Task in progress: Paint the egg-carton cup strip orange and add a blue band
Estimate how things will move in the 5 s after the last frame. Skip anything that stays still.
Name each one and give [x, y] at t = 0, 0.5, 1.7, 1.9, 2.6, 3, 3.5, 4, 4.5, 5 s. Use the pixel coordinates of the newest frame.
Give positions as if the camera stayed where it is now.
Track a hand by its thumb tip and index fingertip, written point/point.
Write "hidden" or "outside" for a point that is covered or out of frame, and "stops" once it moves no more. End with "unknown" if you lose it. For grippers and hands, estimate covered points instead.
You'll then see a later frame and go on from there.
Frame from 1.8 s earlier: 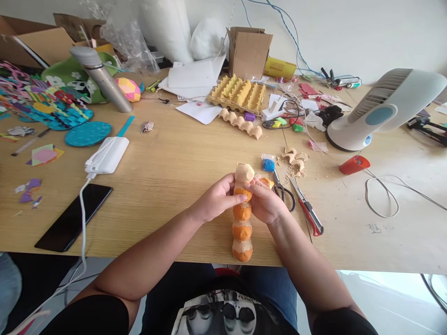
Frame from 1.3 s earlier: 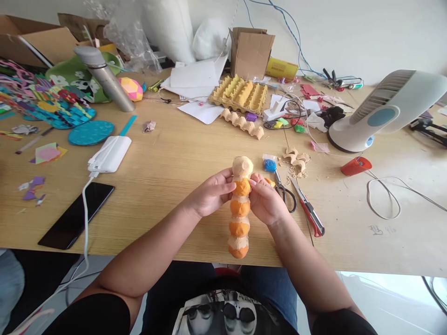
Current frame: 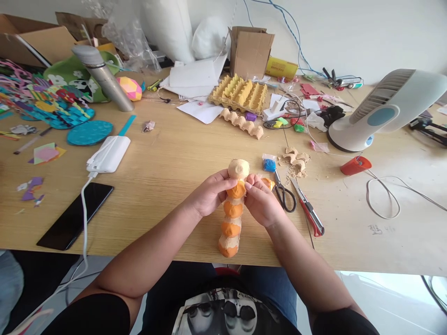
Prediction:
left hand: [238, 179]/[243, 177] [238, 176]/[241, 176] [238, 175]/[242, 175] [239, 177]/[243, 177] [238, 176]/[244, 178] [231, 172]/[237, 168] [236, 176]/[239, 170] stops
right hand: [244, 182]/[253, 186] [240, 186]/[252, 185] [232, 194]/[252, 186] [231, 195]/[253, 189] [236, 190]/[256, 189] [239, 193]/[250, 189] [235, 196]/[241, 187] [239, 194]/[243, 188] [237, 196]/[239, 188] [236, 196]/[238, 188]

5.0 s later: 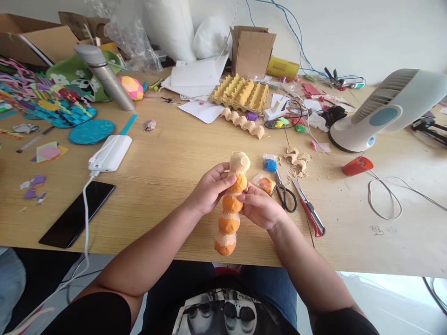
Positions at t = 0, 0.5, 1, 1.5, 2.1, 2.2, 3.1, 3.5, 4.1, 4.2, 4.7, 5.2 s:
orange-covered egg-carton strip: [233, 203] [233, 203] [234, 204] [238, 202] [240, 203] [240, 203] [240, 205] [242, 202] stops
thin blue sculpting tool: hidden hidden hidden [253, 173] [262, 184] [262, 185] [256, 173] [259, 170] [256, 171] [256, 171] [253, 171] [252, 173]
left hand: [236, 175]/[238, 168] [237, 174]/[238, 168] [237, 175]/[238, 169] [240, 181]/[240, 160] [238, 183]/[241, 162] [238, 183]/[241, 162] [238, 183]/[242, 164] [242, 187]/[242, 162] [241, 183]/[242, 162] [240, 182]/[242, 163] [238, 176]/[242, 166] [238, 178]/[241, 165]
right hand: [238, 196]/[240, 188] [238, 195]/[240, 187] [241, 185]/[243, 185] [246, 179]/[244, 187] [245, 183]/[249, 189] [246, 184]/[250, 190] [250, 181]/[251, 189] [247, 180]/[252, 189] [248, 178]/[250, 191] [248, 178]/[249, 191] [247, 177]/[248, 189] [249, 177]/[245, 184]

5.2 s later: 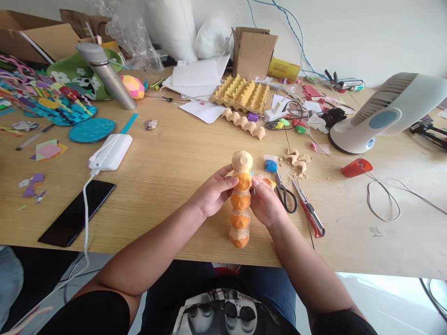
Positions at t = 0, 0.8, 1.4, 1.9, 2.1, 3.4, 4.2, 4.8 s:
orange-covered egg-carton strip: [241, 200] [240, 202] [240, 205] [239, 207] [239, 206] [244, 203] [233, 188] [232, 187]
thin blue sculpting tool: [253, 174] hidden hidden hidden hidden hidden hidden [257, 184]
left hand: [239, 178]/[242, 166] [239, 176]/[243, 168] [242, 182]/[242, 173] [242, 179]/[242, 176] [241, 177]/[242, 176] [238, 170]/[241, 174] [229, 163]/[228, 171] [229, 163]/[228, 173]
right hand: [250, 178]/[245, 184] [249, 182]/[244, 185] [248, 180]/[242, 185] [244, 182]/[242, 188] [245, 182]/[241, 188] [255, 174]/[242, 180] [269, 165]/[259, 165] [251, 185]/[251, 185]

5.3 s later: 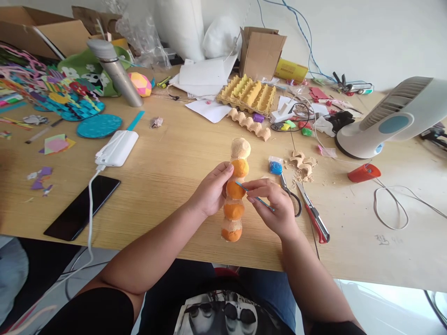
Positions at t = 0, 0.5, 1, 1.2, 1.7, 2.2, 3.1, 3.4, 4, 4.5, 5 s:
thin blue sculpting tool: [256, 196] [256, 198] [265, 185] [263, 187] [265, 189] [265, 189] [265, 186] [262, 189] [260, 191] [266, 191] [272, 182]
left hand: [235, 163]/[233, 174] [238, 167]/[236, 175] [240, 168]/[235, 177] [240, 169]/[237, 178] [242, 170]/[237, 179] [242, 173]/[239, 180] [239, 171]/[237, 178] [239, 171]/[238, 179] [242, 171]/[238, 180] [239, 166]/[232, 175] [233, 164]/[233, 171]
right hand: [248, 196]/[247, 198] [249, 197]/[243, 198] [258, 183]/[258, 185] [253, 185]/[255, 186] [251, 186]/[254, 195] [252, 184]/[255, 193] [257, 182]/[259, 189] [252, 184]/[255, 190] [250, 186]/[255, 193] [253, 185]/[259, 193] [264, 174]/[265, 180]

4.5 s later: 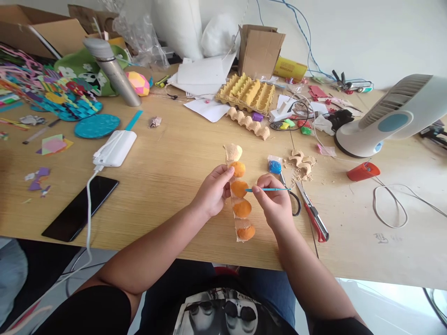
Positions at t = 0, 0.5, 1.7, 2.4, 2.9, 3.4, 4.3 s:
orange-covered egg-carton strip: [239, 190] [237, 190] [238, 191] [237, 193] [239, 193] [238, 191] [241, 200]
thin blue sculpting tool: [265, 190] [271, 181] [260, 195] [263, 193] [262, 195] [259, 198] [286, 178]
left hand: [237, 166]/[231, 174] [232, 163]/[232, 170] [233, 164]/[236, 173] [234, 165]/[236, 174] [234, 166]/[234, 174] [233, 165]/[233, 173] [239, 171]/[241, 180]
right hand: [251, 185]/[258, 193] [263, 173]/[264, 180] [242, 190]/[251, 199] [247, 190]/[254, 197] [247, 192]/[254, 199] [242, 196]/[250, 203] [281, 168]/[270, 169]

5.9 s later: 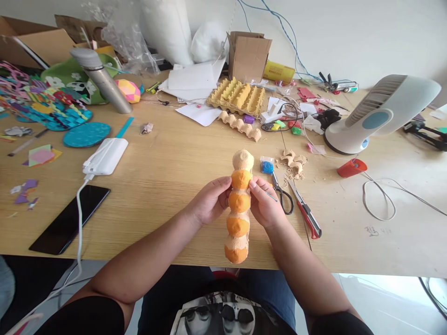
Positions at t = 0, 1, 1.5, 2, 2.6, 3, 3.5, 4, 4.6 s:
left hand: [232, 177]/[238, 180] [235, 178]/[237, 185] [235, 179]/[238, 185] [235, 179]/[236, 188] [242, 185]/[241, 192] [240, 184]/[241, 190] [236, 180]/[237, 188] stops
right hand: [250, 180]/[247, 187] [248, 182]/[248, 188] [241, 187]/[246, 188] [246, 185]/[245, 189] [250, 181]/[247, 186] [254, 176]/[246, 184] [246, 181]/[241, 189] stops

